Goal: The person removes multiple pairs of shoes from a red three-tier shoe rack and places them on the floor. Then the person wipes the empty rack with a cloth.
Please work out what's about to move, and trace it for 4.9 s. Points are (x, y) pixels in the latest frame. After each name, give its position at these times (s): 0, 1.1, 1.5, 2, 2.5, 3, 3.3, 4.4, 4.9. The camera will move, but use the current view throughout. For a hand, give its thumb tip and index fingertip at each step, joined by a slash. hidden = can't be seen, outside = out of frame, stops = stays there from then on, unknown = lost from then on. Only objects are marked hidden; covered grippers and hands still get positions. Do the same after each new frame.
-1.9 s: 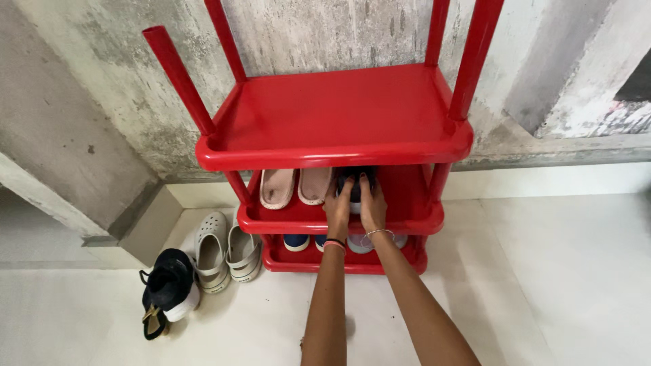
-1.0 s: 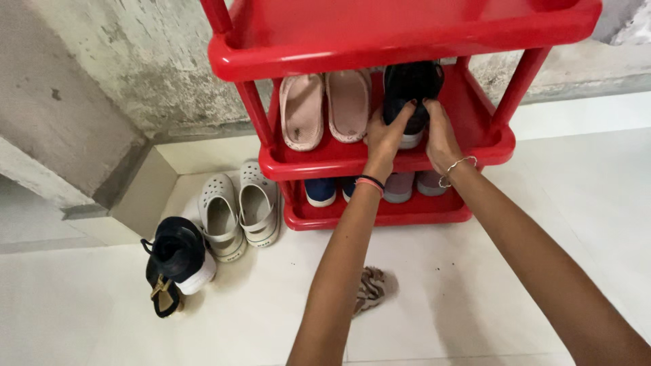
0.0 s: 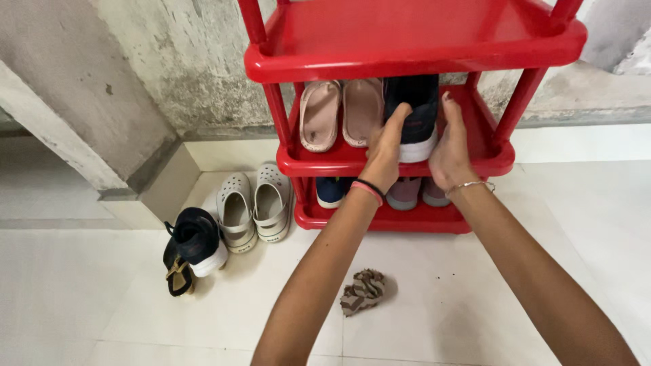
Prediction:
navy sneaker with white sole: (414, 115) (285, 202) (224, 195) (205, 201) (210, 201) (217, 201) stops
pink flip-flop: (362, 112) (362, 112) (362, 112) (362, 112) (362, 112) (362, 112) (362, 112) (363, 103) (328, 123)
left hand: (409, 105)/(404, 110) (301, 251)/(278, 238) (229, 222)/(234, 216) (211, 207)/(210, 213) (219, 206)/(208, 219) (291, 139)/(285, 130) (352, 121)/(346, 114) (354, 111)/(339, 109) (312, 125)/(306, 123)
right hand: (449, 105)/(438, 100) (325, 245)/(316, 206) (249, 219)/(248, 197) (229, 202)/(229, 195) (229, 212)/(234, 198) (330, 126)/(321, 126) (390, 114)/(392, 107) (379, 118)/(389, 108) (355, 140)/(350, 142)

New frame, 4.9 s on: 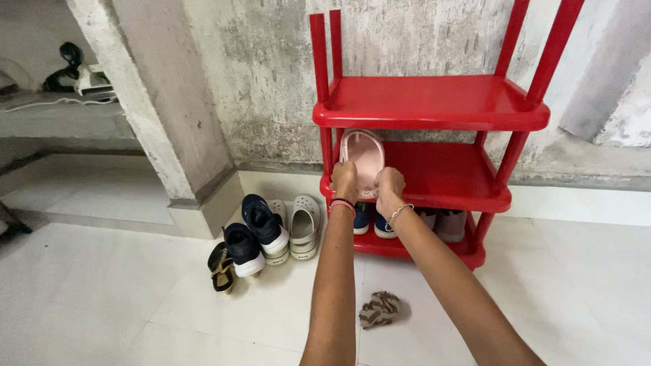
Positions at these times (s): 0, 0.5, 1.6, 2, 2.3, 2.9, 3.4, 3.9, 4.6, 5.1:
pink flip-flop: (363, 161) (339, 169) (281, 197) (288, 202) (290, 209) (291, 205) (299, 192) stops
pink flip-flop: (343, 142) (343, 142) (343, 142) (343, 142) (343, 142) (343, 142) (343, 142) (343, 142) (357, 152) (362, 154)
left hand: (349, 163)/(343, 163) (318, 172)/(323, 179) (281, 214)/(279, 202) (288, 218)/(285, 214) (291, 228)/(290, 217) (304, 230)/(287, 220) (301, 190)/(297, 188) (352, 168)/(346, 163) (358, 167)/(343, 168) (358, 171)/(348, 167)
right hand: (381, 177)/(377, 178) (356, 186)/(353, 185) (300, 213)/(302, 199) (304, 223)/(306, 212) (307, 227)/(310, 218) (313, 235)/(314, 226) (310, 198)/(305, 197) (364, 170)/(366, 169) (363, 168)/(365, 166) (370, 169)/(373, 160)

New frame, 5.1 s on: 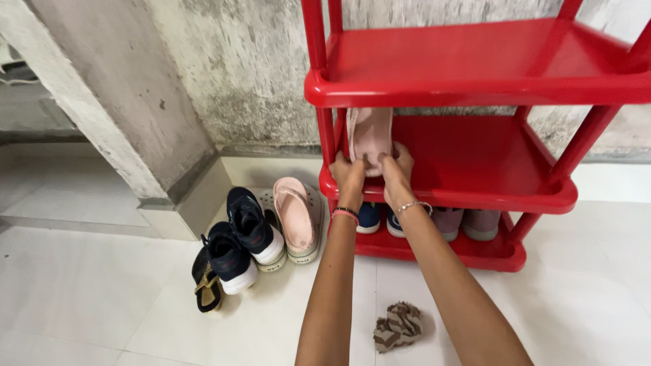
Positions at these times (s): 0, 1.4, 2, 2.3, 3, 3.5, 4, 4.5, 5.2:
pink flip-flop: (369, 137) (274, 180) (250, 165) (256, 173) (273, 196) (269, 190) (275, 202) stops
left hand: (365, 160)/(351, 154) (272, 204)/(265, 207) (260, 190)/(236, 181) (265, 192)/(242, 184) (273, 211)/(262, 202) (293, 218)/(278, 212) (314, 212)/(304, 200) (385, 215)/(368, 207) (471, 210)/(462, 204)
right hand: (381, 156)/(384, 143) (309, 215)/(310, 187) (279, 189)/(277, 170) (284, 194)/(285, 174) (296, 209)/(294, 190) (300, 218)/(291, 199) (321, 209)/(317, 206) (418, 213)/(418, 207) (491, 217)/(487, 209)

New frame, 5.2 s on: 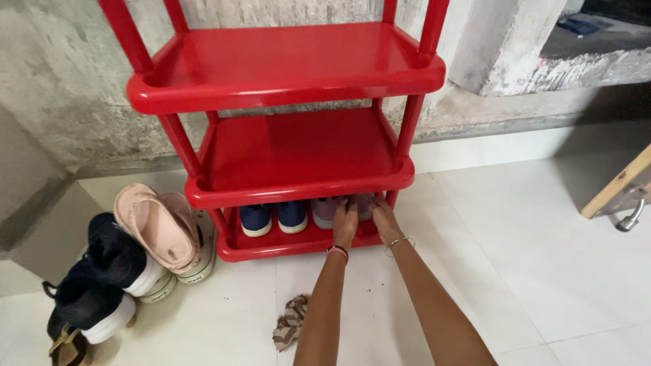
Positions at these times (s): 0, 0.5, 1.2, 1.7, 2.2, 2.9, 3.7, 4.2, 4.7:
purple slip-on shoe: (363, 207) (357, 211) (352, 213) (353, 207) (365, 225) (352, 240) (207, 267) (147, 237) (106, 224)
left hand: (353, 203)/(347, 198) (352, 203)/(342, 198) (357, 207)/(350, 203) (351, 209)/(346, 205) (364, 217)/(348, 215) (347, 254)/(337, 233) (219, 290)/(203, 281) (161, 261)/(146, 257) (109, 240)/(96, 237)
right hand: (371, 207)/(369, 199) (365, 204)/(371, 197) (362, 193)/(366, 188) (360, 192)/(368, 193) (375, 217)/(374, 218) (365, 252)/(366, 251) (237, 282)/(233, 287) (187, 254)/(184, 255) (146, 253)/(148, 231)

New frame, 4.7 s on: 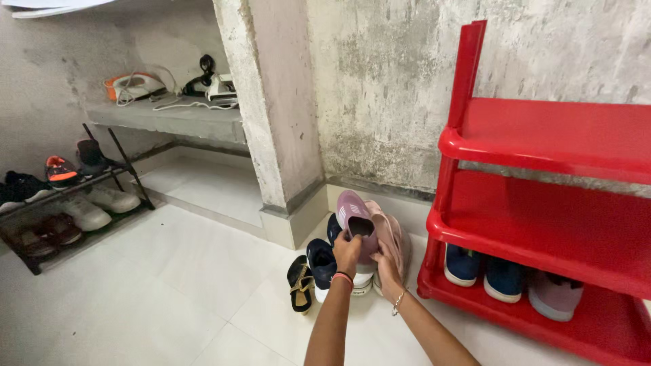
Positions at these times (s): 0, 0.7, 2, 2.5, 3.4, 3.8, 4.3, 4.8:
purple slip-on shoe: (554, 295) (554, 295) (554, 295) (554, 295) (553, 306) (571, 315) (574, 319) (562, 318)
left hand: (358, 234)/(347, 228) (347, 228)/(336, 224) (511, 287)/(496, 274) (554, 277)/(539, 271) (541, 285)/(530, 281) (560, 299)/(547, 295) (568, 302)/(542, 297) (569, 315)/(533, 306)
right hand: (373, 254)/(376, 238) (357, 247)/(366, 227) (535, 297)/(534, 290) (593, 298)/(603, 292) (564, 283)/(569, 283) (582, 301)/(576, 291) (593, 303)/(585, 300) (583, 316)/(579, 319)

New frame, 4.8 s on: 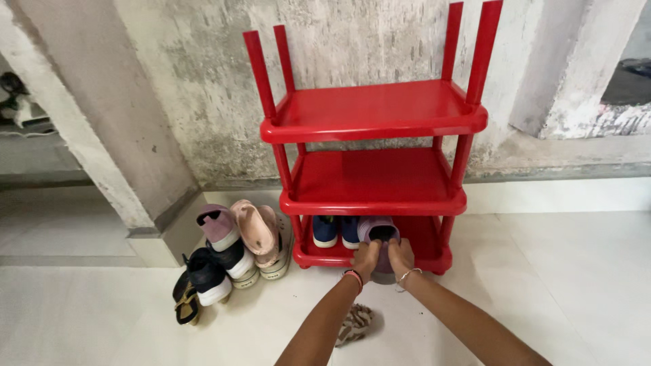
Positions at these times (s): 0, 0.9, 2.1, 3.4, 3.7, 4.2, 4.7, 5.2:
purple slip-on shoe: (379, 244) (290, 263) (167, 239) (188, 243) stops
left hand: (381, 240)/(366, 243) (285, 256)/(282, 258) (150, 245)/(155, 250) (192, 245)/(179, 249) (200, 252)/(183, 254) (239, 230)/(227, 231) (347, 229)/(347, 233) (348, 224)/(345, 222)
right hand: (392, 239)/(394, 242) (307, 256)/(306, 250) (188, 252)/(177, 236) (206, 255)/(209, 237) (219, 249)/(220, 233) (293, 234)/(294, 228) (366, 228)/(368, 224) (374, 228)/(384, 229)

